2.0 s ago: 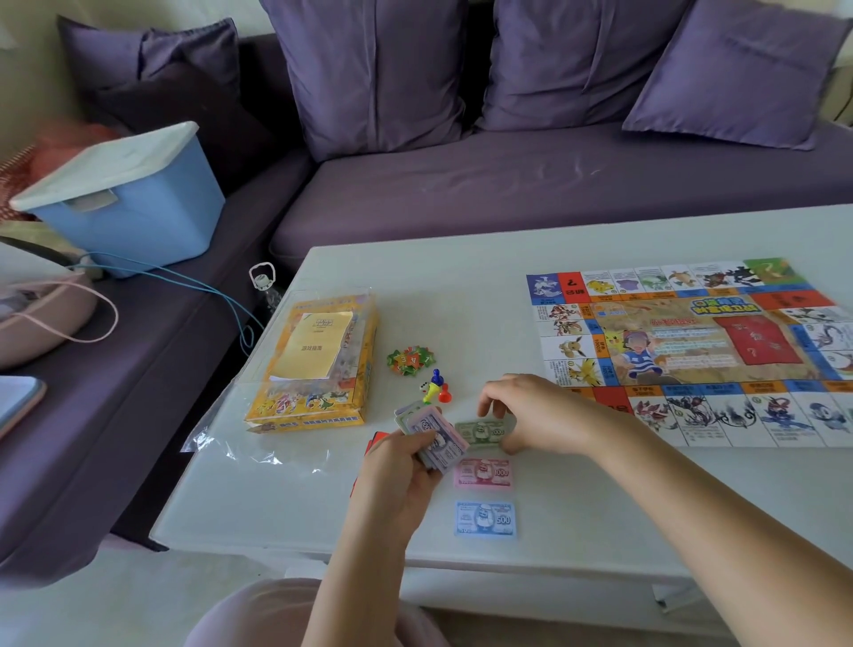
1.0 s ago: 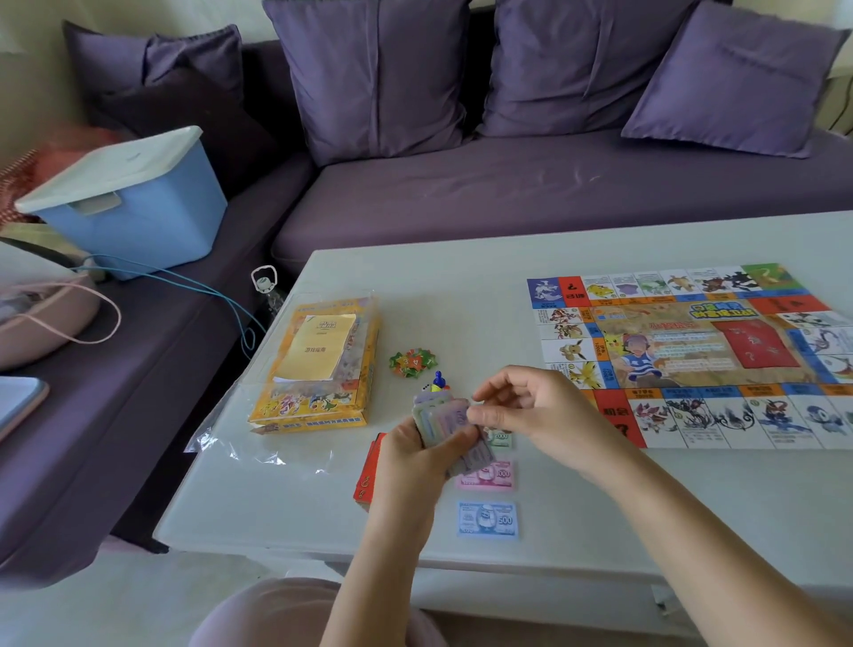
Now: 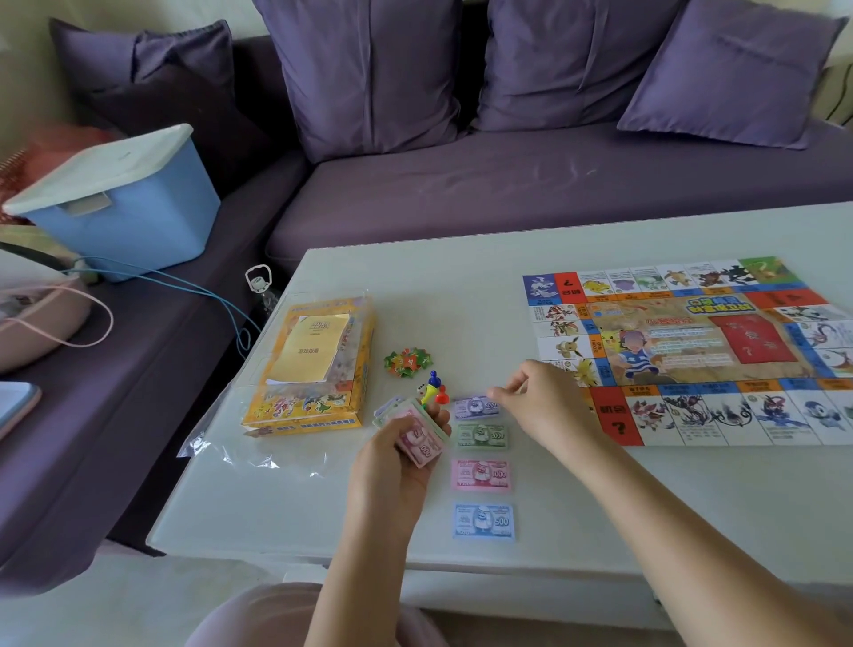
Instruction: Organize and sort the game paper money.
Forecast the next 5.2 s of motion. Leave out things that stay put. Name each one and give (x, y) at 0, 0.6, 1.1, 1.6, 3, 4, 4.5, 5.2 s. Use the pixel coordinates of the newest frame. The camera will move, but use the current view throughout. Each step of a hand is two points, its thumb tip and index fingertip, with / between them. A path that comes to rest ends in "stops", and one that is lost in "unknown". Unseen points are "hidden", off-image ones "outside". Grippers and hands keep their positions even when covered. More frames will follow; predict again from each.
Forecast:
stack of mixed play money: (413, 434) (411, 429) (416, 430) (426, 420) (425, 465) (426, 471) (428, 470) (415, 428)
pink play banknote: (417, 439) (413, 434) (419, 432) (457, 425) (486, 477) stops
small bunch of green banknotes: hidden hidden hidden hidden (434, 462) (434, 468) (436, 468) (436, 427)
left hand: (418, 419)/(430, 401) (401, 415)/(419, 400) (406, 422)/(422, 403) (454, 418)/(461, 403) (427, 450)/(433, 445) (428, 457)/(433, 452) (430, 456)/(436, 450) (435, 415)/(446, 413)
right hand: (489, 386)/(508, 393) (479, 398)/(482, 384) (476, 398)/(481, 384) (457, 413)/(464, 410) (477, 460)/(475, 459) (500, 475)/(491, 446) (499, 473)/(488, 445) (465, 431)/(476, 416)

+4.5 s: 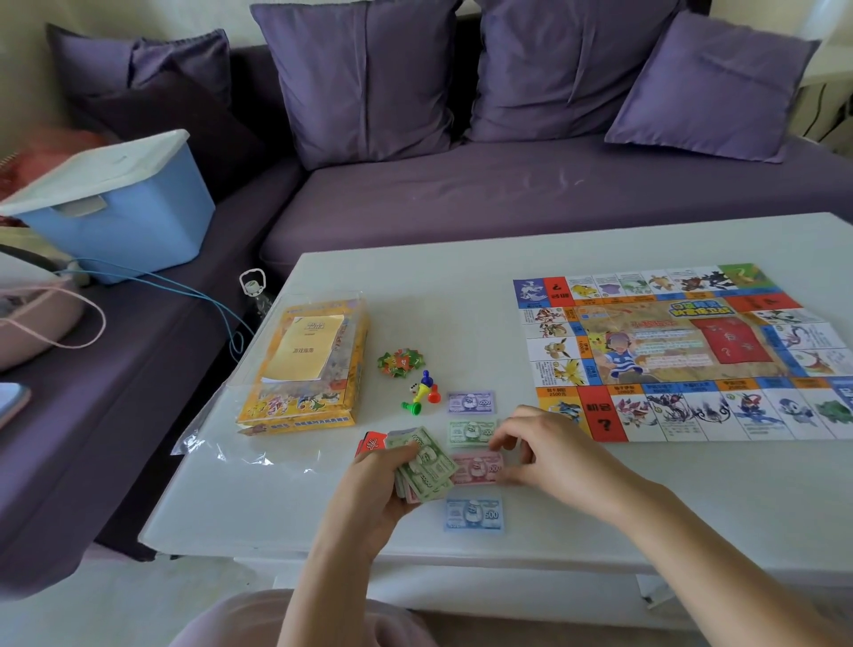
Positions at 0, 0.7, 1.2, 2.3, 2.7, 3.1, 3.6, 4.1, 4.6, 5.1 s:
stack of mixed play money: (420, 466) (408, 423) (428, 423) (446, 430) (455, 440) (447, 432) (430, 428) (448, 433) (522, 454) (490, 435)
small bunch of green banknotes: (428, 463) (428, 421) (472, 408) (526, 424) (509, 436) (505, 418) (509, 410) (540, 425) (588, 482) (554, 445)
left hand: (422, 451)/(428, 446) (427, 410)/(438, 408) (457, 427)/(464, 402) (471, 436)/(467, 419) (495, 447)/(490, 427) (485, 454)/(482, 423) (474, 438)/(463, 414) (475, 431)/(485, 421) (536, 463)/(552, 455) (525, 447)/(526, 454)
right hand: (489, 468)/(478, 442) (456, 424)/(466, 411) (476, 410)/(477, 419) (526, 412)/(515, 418) (505, 423)/(508, 423) (504, 427)/(507, 410) (522, 425)/(512, 413) (542, 435)/(555, 450) (585, 487)/(587, 480) (563, 447)/(545, 421)

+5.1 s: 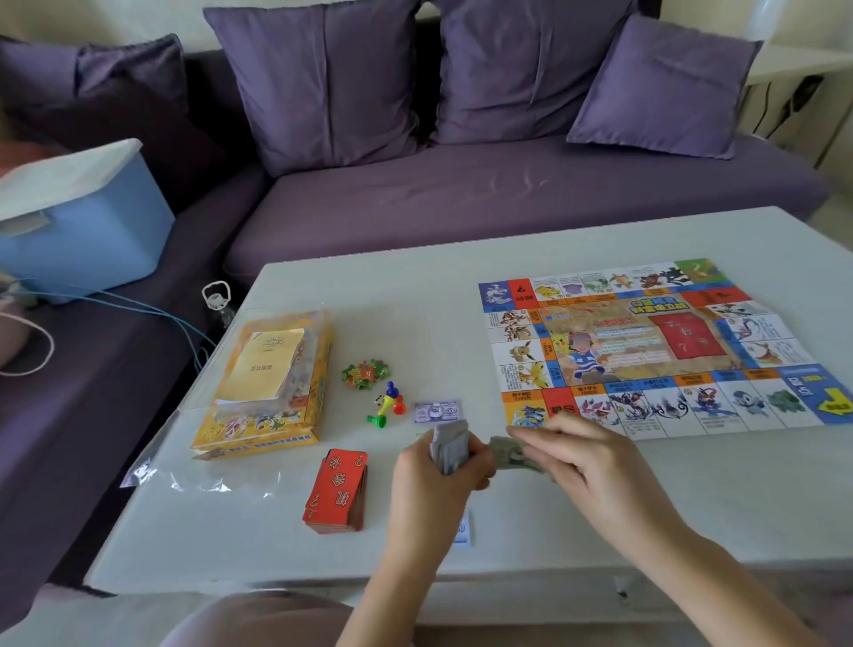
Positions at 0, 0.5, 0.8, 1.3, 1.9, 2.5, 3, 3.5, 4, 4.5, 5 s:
stack of mixed play money: (450, 447) (376, 443) (369, 442) (356, 428) (364, 439) (370, 441) (370, 440) (373, 440) (387, 440) (384, 442) (374, 441)
small bunch of green banknotes: (514, 454) (442, 447) (440, 453) (439, 419) (433, 442) (430, 445) (427, 444) (424, 441) (438, 442) stops
left hand: (487, 457)/(486, 465) (425, 445)/(411, 452) (415, 442)/(406, 447) (383, 426)/(389, 425) (387, 434)/(392, 436) (395, 441)/(400, 442) (396, 438)/(401, 439) (401, 439)/(405, 443) (415, 431)/(420, 434) (408, 423)/(413, 423) (368, 423)/(389, 408)
right hand: (522, 455)/(505, 430) (442, 474)/(419, 411) (428, 471)/(391, 416) (445, 411)/(460, 403) (436, 432)/(448, 418) (422, 449)/(423, 420) (420, 450)/(417, 422) (442, 434)/(418, 423) (436, 407)/(435, 397) (448, 403)/(446, 392) (440, 407)/(433, 391)

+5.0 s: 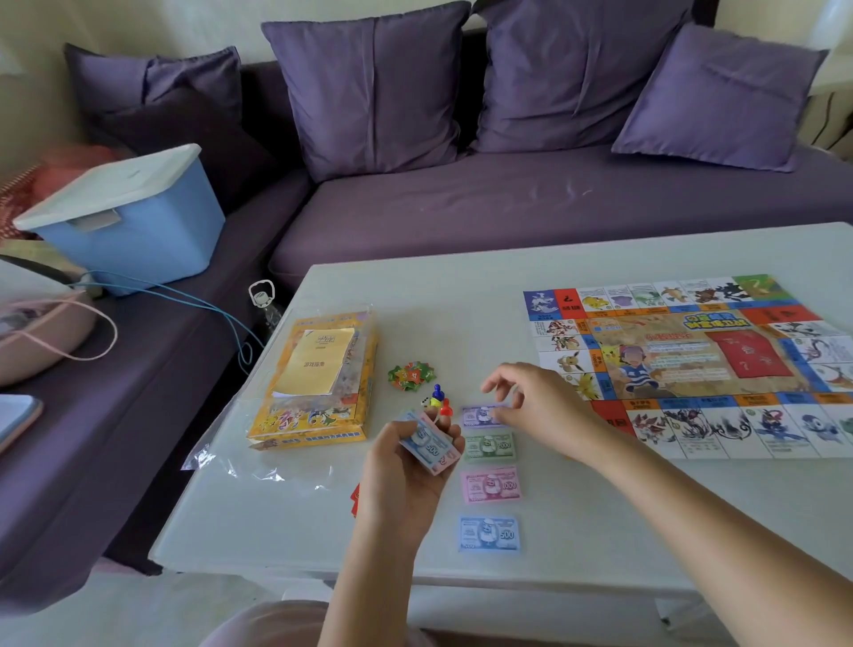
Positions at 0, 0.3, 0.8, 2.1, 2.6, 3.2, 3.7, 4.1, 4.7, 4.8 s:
stack of mixed play money: (428, 442) (420, 441) (430, 441) (422, 519) (428, 520) (424, 518) (419, 490) (450, 475) (435, 471) (423, 469)
blue play banknote: (429, 440) (423, 439) (432, 439) (493, 537) stops
pink play banknote: hidden hidden hidden (425, 533) (431, 531) (429, 526) (426, 500) (472, 483) (522, 432) (515, 453)
left hand: (423, 423)/(444, 409) (419, 420)/(439, 407) (422, 427)/(447, 407) (428, 498)/(436, 514) (439, 497)/(442, 513) (435, 493)/(444, 511) (434, 465)/(442, 483) (476, 449)/(488, 476) (441, 451)/(448, 449) (426, 448)/(430, 449)
right hand: (489, 413)/(483, 396) (503, 486)/(500, 478) (502, 505)/(501, 502) (500, 526)/(527, 532) (513, 546)/(545, 517) (518, 556)/(537, 551) (511, 532)/(543, 537) (462, 486)/(483, 474) (527, 423)/(517, 421) (517, 441)/(518, 433)

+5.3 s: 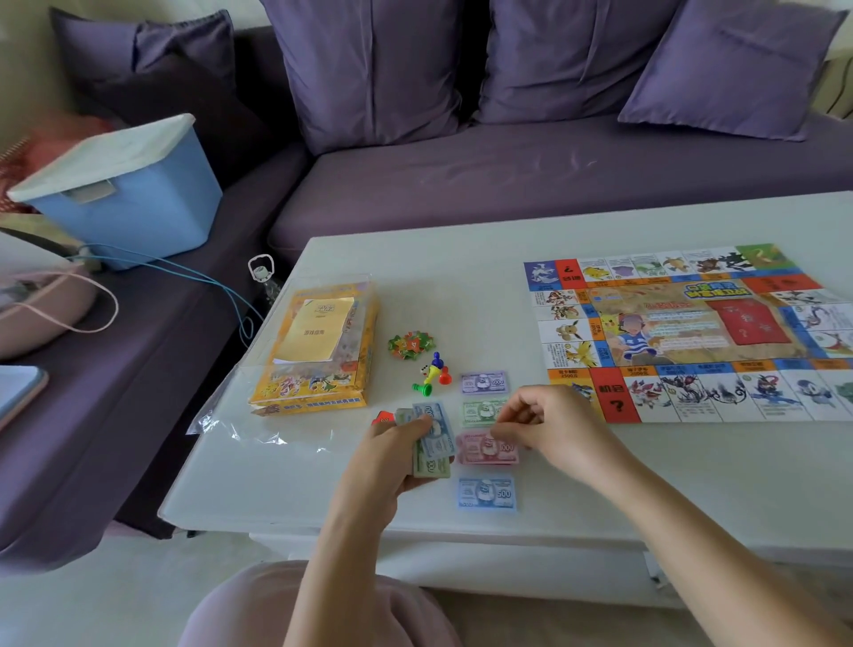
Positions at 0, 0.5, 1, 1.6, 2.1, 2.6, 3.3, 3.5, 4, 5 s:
stack of mixed play money: (426, 442) (428, 442) (431, 441) (447, 433) (426, 448) (429, 476) (432, 474) (430, 473) (435, 474) (451, 441)
blue play banknote: (433, 430) (437, 430) (440, 429) (481, 429) (503, 472) (489, 490) stops
green play banknote: (432, 466) (433, 467) (436, 464) (460, 469) (434, 468) (433, 489) (436, 486) (435, 484) (439, 483) (468, 470)
left hand: (430, 424)/(424, 427) (432, 426)/(430, 429) (438, 427)/(439, 430) (483, 422)/(472, 431) (445, 430)/(437, 442) (439, 447)/(441, 467) (441, 448)/(444, 467) (440, 445)/(443, 466) (443, 444)/(446, 466) (489, 430)/(457, 460)
right hand: (486, 434)/(495, 429) (530, 443)/(527, 440) (527, 442)/(520, 445) (474, 416)/(474, 409) (525, 464)/(524, 447) (512, 481)/(536, 470) (528, 491)/(541, 488) (498, 502)/(505, 471) (482, 500)/(488, 459) (488, 428)/(487, 428)

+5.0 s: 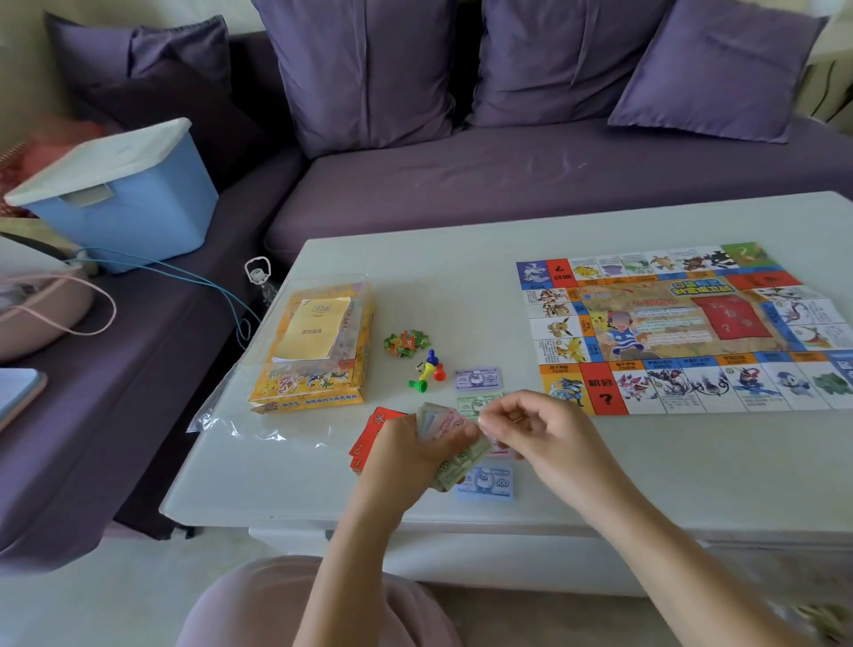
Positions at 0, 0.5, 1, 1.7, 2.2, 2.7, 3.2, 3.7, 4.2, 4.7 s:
stack of mixed play money: (445, 434) (438, 406) (414, 398) (426, 404) (427, 404) (433, 402) (415, 419) (424, 431) (429, 432) (425, 408)
green play banknote: (461, 460) (469, 412) (496, 361) (480, 403) (477, 405) (483, 400) (483, 400) (483, 400) (483, 400) hidden
pink play banknote: (446, 424) (442, 396) (413, 389) (425, 397) (426, 395) (465, 397) (494, 428) (482, 440) (486, 444) (489, 442)
green play banknote: hidden hidden hidden hidden hidden hidden (430, 422) (438, 433) (442, 434) (463, 423)
left hand: (481, 423)/(452, 452) (466, 382)/(474, 409) (416, 387)/(422, 382) (430, 396)/(434, 395) (430, 399)/(435, 397) (471, 402)/(462, 406) (422, 402)/(427, 411) (427, 416)/(428, 423) (434, 415)/(430, 424) (464, 406)/(456, 417)
right hand: (480, 420)/(479, 420) (467, 421)/(475, 422) (498, 356)/(491, 350) (473, 399)/(479, 391) (469, 399)/(476, 384) (467, 377)/(465, 366) (510, 417)/(518, 430) (496, 426)/(523, 449) (518, 431)/(527, 452) (481, 402)/(478, 395)

